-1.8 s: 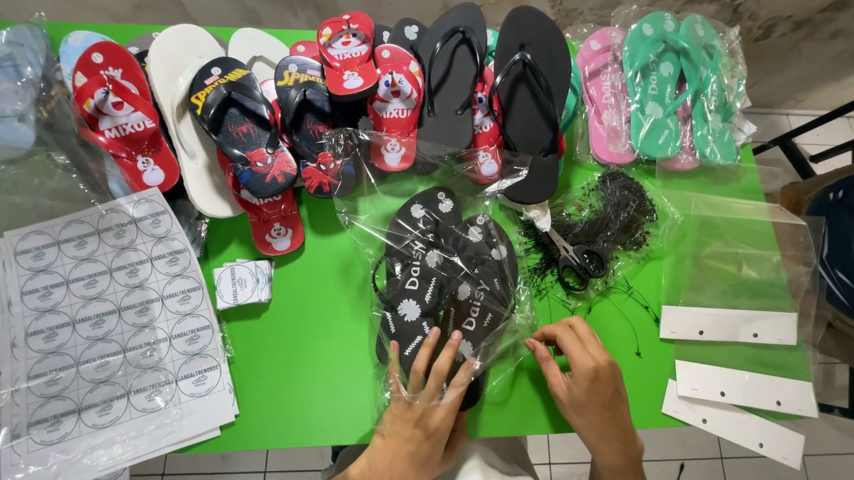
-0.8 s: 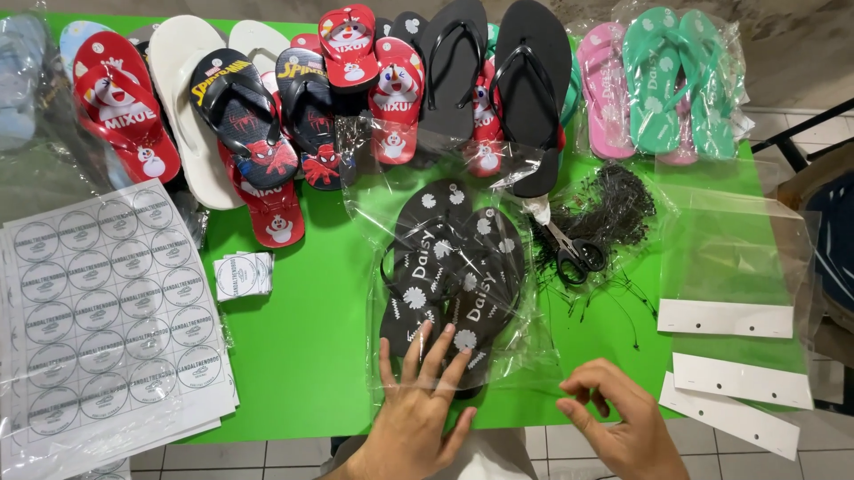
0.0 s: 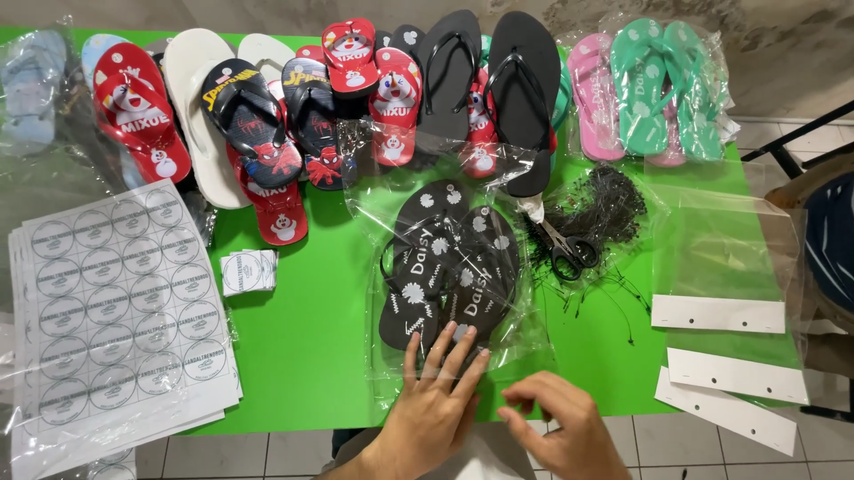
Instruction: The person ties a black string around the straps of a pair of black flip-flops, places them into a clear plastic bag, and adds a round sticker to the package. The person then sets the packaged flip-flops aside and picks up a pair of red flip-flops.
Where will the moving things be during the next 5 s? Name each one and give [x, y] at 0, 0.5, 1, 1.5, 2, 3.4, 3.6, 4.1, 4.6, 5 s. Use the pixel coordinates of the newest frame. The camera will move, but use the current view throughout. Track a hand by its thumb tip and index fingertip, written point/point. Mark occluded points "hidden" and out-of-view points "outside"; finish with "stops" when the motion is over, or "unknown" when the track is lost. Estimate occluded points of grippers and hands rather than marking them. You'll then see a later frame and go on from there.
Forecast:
black Daisy flip-flop (left foot): [420, 264] [417, 267] [406, 267] [393, 278] [392, 285] [394, 292] [394, 285] [396, 285] [396, 285] [387, 290]
black Daisy flip-flop (right foot): [482, 289] [476, 293] [468, 286] [458, 287] [448, 294] [448, 289] [455, 283] [456, 288] [475, 272] [457, 279]
clear plastic bag: [450, 264] [445, 271] [436, 271] [422, 279] [406, 298] [429, 303] [426, 300] [427, 301] [436, 299] [434, 303]
left hand: [481, 398]/[488, 353] [435, 424]/[441, 391] [420, 423]/[432, 395] [408, 434]/[421, 403] [401, 449]/[404, 419] [480, 453]/[503, 405] [483, 453]/[498, 408] [474, 453]/[495, 416] [483, 460]/[481, 422] [479, 464]/[490, 420]
right hand: [499, 415]/[501, 402] [434, 387]/[426, 333] [409, 331]/[424, 276] [402, 313]/[424, 265] [424, 318]/[420, 267] [395, 326]/[412, 267] [395, 313]/[425, 255] [424, 396]/[419, 316] [450, 357]/[437, 301] [422, 390]/[392, 350]

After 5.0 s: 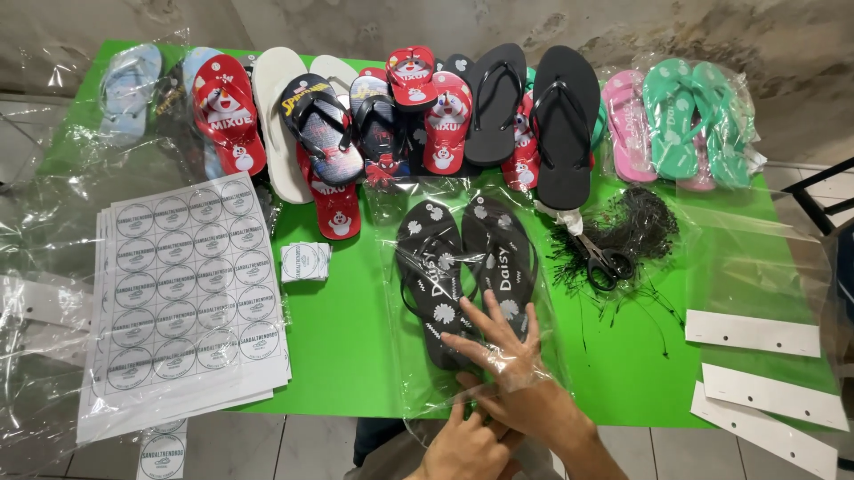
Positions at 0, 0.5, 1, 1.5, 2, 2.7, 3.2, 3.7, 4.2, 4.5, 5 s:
black Daisy flip-flop (left foot): [436, 283] [454, 271] [438, 277] stops
left hand: [513, 466]/[523, 423] [532, 469]/[551, 423] [523, 436]/[535, 422] [488, 457]/[504, 435] [455, 438]/[463, 396] [490, 407]/[461, 331] [479, 387]/[435, 322] [471, 385]/[414, 328] outside [340, 315]/[342, 291] [316, 281]/[314, 258]
right hand: [466, 381]/[443, 337] [463, 353]/[454, 307] [506, 371]/[477, 289] [496, 354]/[475, 305] [465, 382]/[448, 328] [570, 312]/[567, 303] [553, 311]/[556, 295] [559, 314]/[560, 299] [571, 320]/[569, 307] [574, 325]/[571, 319] [568, 332]/[565, 327]

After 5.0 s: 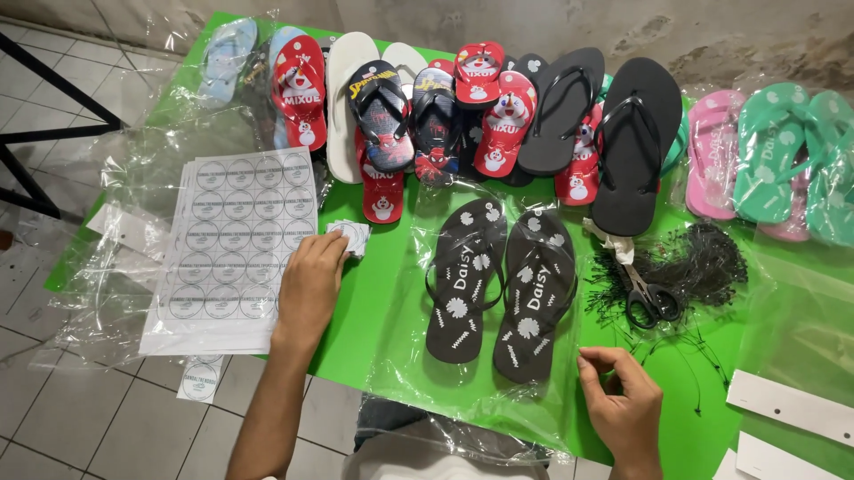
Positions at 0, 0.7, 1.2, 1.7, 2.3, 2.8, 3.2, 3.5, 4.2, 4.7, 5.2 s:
round logo sticker on white square backing: [348, 237] [345, 240] [342, 240] [339, 243] outside [504, 467] [490, 469] outside [442, 364] [444, 355] [442, 354]
left hand: [346, 259]/[348, 237] [346, 264]/[347, 247] [347, 262]/[349, 253] [332, 257]/[341, 245] outside [450, 463]/[450, 428] [399, 410]/[419, 402] [408, 410]/[410, 410] [415, 424]/[413, 425] stops
right hand: [582, 363]/[580, 358] [580, 367]/[578, 361] [582, 365]/[581, 358] [590, 367]/[588, 363] outside outside/[525, 475] [513, 474]/[505, 471] outside [441, 404]/[448, 371] [439, 411]/[437, 365] [440, 406]/[436, 378]

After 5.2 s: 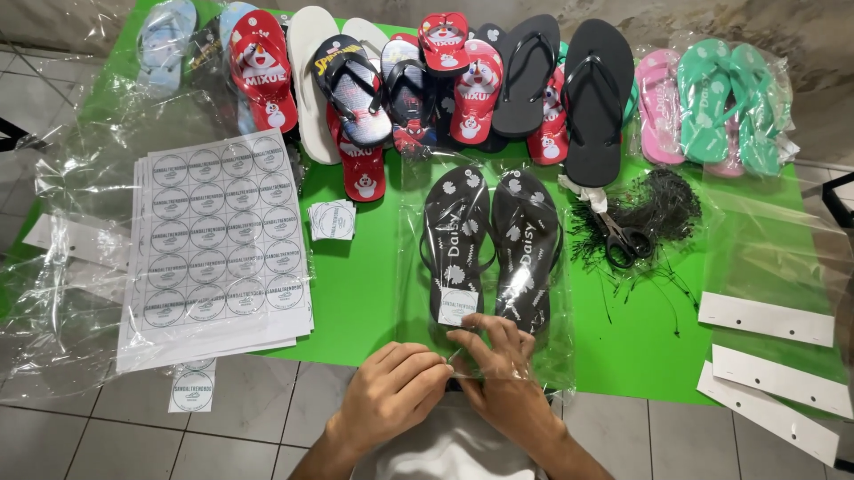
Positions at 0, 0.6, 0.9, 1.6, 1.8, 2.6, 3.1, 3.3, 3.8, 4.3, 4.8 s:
black Daisy flip-flop (left foot): [455, 245] [455, 245] [455, 245] [455, 245] [455, 245] [455, 245] [476, 260] stops
black Daisy flip-flop (right foot): [524, 251] [524, 251] [524, 251] [524, 251] [524, 251] [524, 251] [547, 263] stops
clear plastic bag: [486, 273] [487, 273] [489, 273] [489, 287] [489, 287] [485, 290] [504, 289] stops
round logo sticker on white square backing: [458, 307] [454, 293] [462, 303] [462, 303] [462, 303] [462, 303] [482, 312] stops
left hand: [446, 371]/[445, 370] [449, 372]/[448, 373] [449, 372]/[448, 370] [428, 370]/[421, 346] [395, 274]/[385, 252] [411, 215]/[416, 203] [414, 221]/[418, 198] [410, 224]/[416, 209] [406, 222]/[402, 213] [408, 225]/[398, 216] [406, 234]/[401, 217]
right hand: [456, 362]/[450, 335] [454, 352]/[455, 313] [459, 391]/[454, 345] [605, 298]/[598, 289] [598, 254]/[584, 238] [577, 222]/[560, 200] [589, 222]/[583, 192] [586, 223]/[580, 203] [581, 219]/[586, 211] [591, 221]/[594, 216] [590, 249]/[594, 235]

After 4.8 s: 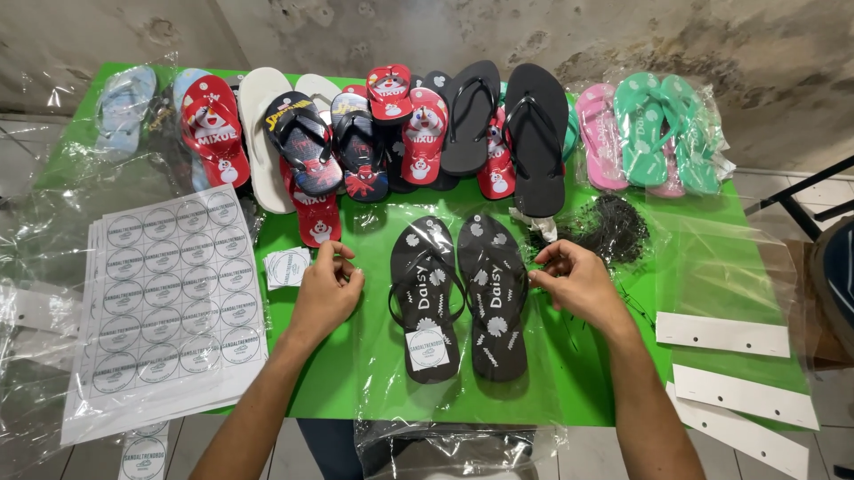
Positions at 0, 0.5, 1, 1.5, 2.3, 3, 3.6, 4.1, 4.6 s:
clear plastic bag: [458, 324] [455, 325] [445, 327] [444, 326] [443, 326] [446, 323] [446, 319] [446, 310] [443, 305]
left hand: [356, 277]/[351, 260] [357, 274]/[350, 257] [355, 275]/[345, 257] [355, 274]/[345, 254] [350, 276]/[343, 254] [352, 274]/[345, 253] [332, 357]/[332, 341] [347, 448]/[353, 413] [356, 429]/[360, 418]
right hand: [533, 279]/[537, 265] [531, 281]/[536, 263] [528, 279]/[532, 268] [522, 281]/[531, 264] [524, 277]/[534, 259] [529, 273]/[533, 261] [568, 366]/[555, 356] [550, 423]/[541, 402] [554, 415]/[555, 423]

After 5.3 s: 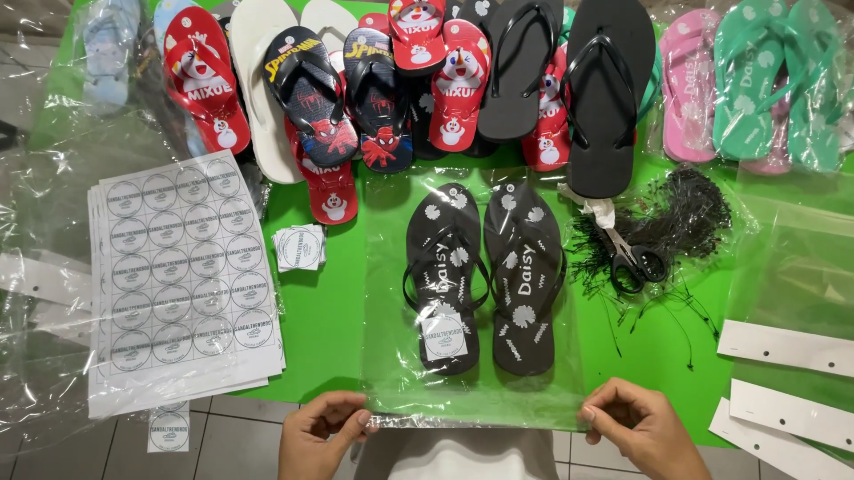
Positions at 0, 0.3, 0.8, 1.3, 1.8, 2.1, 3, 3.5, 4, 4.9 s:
left hand: [368, 416]/[367, 399] [365, 411]/[354, 382] [365, 401]/[354, 391] [393, 419]/[390, 427] [483, 453]/[481, 426] [482, 443]/[479, 412] [431, 427]/[431, 411] [400, 420]/[399, 404] [383, 416]/[385, 407] [387, 353]/[388, 364]
right hand: [584, 411]/[584, 416] [582, 407]/[591, 400] [582, 400]/[595, 396] [576, 404]/[592, 401] [514, 421]/[529, 422] [491, 404]/[510, 403] [527, 396]/[544, 408] [567, 396]/[588, 411] [576, 397]/[599, 413] [555, 366]/[560, 351]

